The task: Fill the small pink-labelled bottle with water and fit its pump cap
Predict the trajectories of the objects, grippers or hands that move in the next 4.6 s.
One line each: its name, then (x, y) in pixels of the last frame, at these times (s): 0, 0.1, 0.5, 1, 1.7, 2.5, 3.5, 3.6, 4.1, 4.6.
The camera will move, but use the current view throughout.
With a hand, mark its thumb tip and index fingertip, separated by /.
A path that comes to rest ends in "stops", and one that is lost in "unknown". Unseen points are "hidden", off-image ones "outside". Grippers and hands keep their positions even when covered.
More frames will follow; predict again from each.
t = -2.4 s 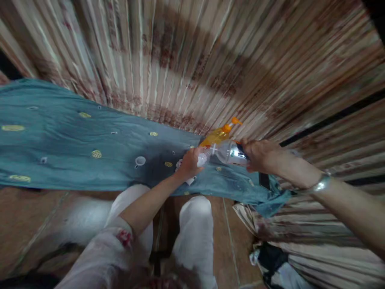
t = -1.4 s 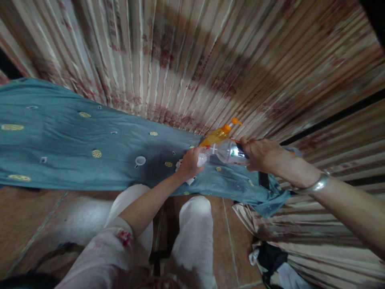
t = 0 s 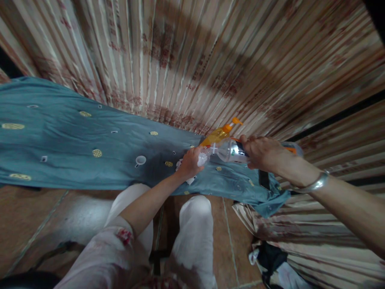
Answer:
large clear water bottle with orange and black label: (251, 153) (251, 152) (252, 152) (252, 151) (252, 150) (252, 149) (253, 147) stops
right hand: (250, 161)/(243, 141) (248, 161)/(243, 140) (251, 162)/(244, 140) (250, 160)/(244, 141) (251, 159)/(244, 141) (251, 156)/(244, 140) (252, 151)/(242, 137) (252, 151)/(243, 137) (248, 151)/(241, 134) (249, 149)/(241, 133)

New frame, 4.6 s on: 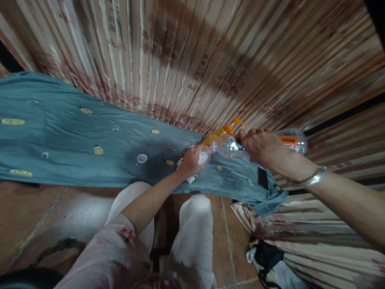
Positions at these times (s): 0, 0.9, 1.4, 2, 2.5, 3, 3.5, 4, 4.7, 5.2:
large clear water bottle with orange and black label: (255, 144) (255, 143) (255, 142) (255, 140) (256, 139) (256, 138) (256, 135) (255, 132) stops
right hand: (251, 149)/(243, 133) (243, 149)/(239, 132) (248, 143)/(242, 131) (245, 137)/(242, 131) (243, 136)/(241, 130) (241, 135)/(240, 130) (240, 133)/(237, 126) (236, 132)/(235, 125) (233, 129)/(233, 124) (234, 128)/(232, 125)

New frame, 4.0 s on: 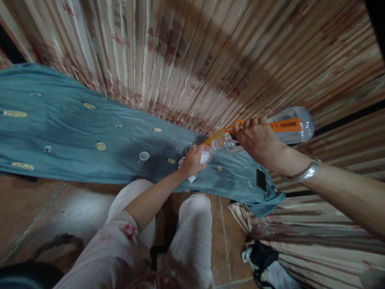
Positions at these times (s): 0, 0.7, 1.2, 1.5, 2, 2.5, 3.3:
large clear water bottle with orange and black label: (259, 133) (258, 132) (258, 131) (261, 134) (253, 156) (231, 168) (221, 159)
small pink-labelled clear bottle: (203, 158) (202, 158) (202, 158) (203, 159) (205, 159) (210, 159) (213, 156)
left hand: (204, 165)/(206, 147) (203, 165)/(206, 147) (204, 165)/(206, 147) (204, 166)/(206, 147) (203, 164)/(205, 147) (202, 167)/(206, 149) (203, 167)/(199, 140)
right hand: (241, 133)/(239, 126) (238, 130)/(238, 125) (239, 128)/(236, 126) (241, 131)/(237, 126) (250, 159)/(247, 145) (230, 180)/(233, 161) (213, 161)/(224, 157)

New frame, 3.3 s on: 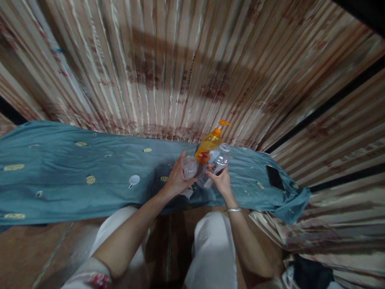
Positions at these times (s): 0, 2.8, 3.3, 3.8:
large clear water bottle with orange and black label: (215, 166) (146, 153) stops
small pink-labelled clear bottle: (189, 169) (185, 175) (183, 174) (183, 171)
right hand: (206, 170)/(219, 162) (147, 189)/(174, 160) (179, 194)/(190, 172) (182, 190)/(183, 176)

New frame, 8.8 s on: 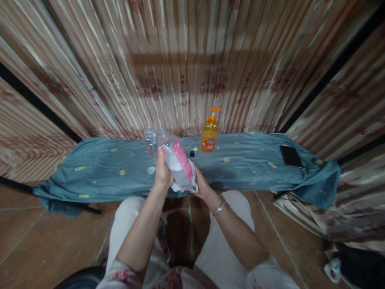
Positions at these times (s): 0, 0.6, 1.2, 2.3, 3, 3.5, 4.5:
small pink-labelled clear bottle: (177, 161) (178, 158) (180, 158) (182, 165) (182, 166) (173, 164) (182, 180)
white tissue: (187, 172) (190, 183) (190, 185) (188, 163) (194, 182) (191, 174) (185, 159)
left hand: (160, 146)/(171, 141) (185, 156)/(167, 142) (170, 151)/(172, 144) (191, 166)/(181, 155) (194, 169)/(181, 158) (183, 168)/(173, 161) (189, 182)/(180, 173)

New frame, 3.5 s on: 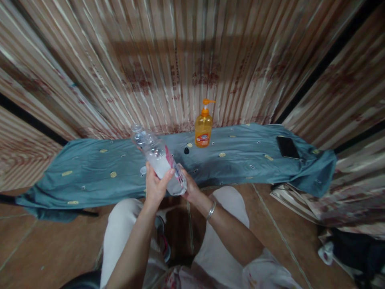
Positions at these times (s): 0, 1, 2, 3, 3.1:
small pink-labelled clear bottle: (164, 165) (174, 181) (168, 168) (178, 172) (179, 173)
white tissue: (184, 174) (177, 158) (185, 190) (183, 165) (184, 167)
left hand: (173, 169)/(163, 161) (182, 183)/(173, 173) (169, 164)/(153, 152) (185, 175)/(168, 159) (186, 177)/(170, 161)

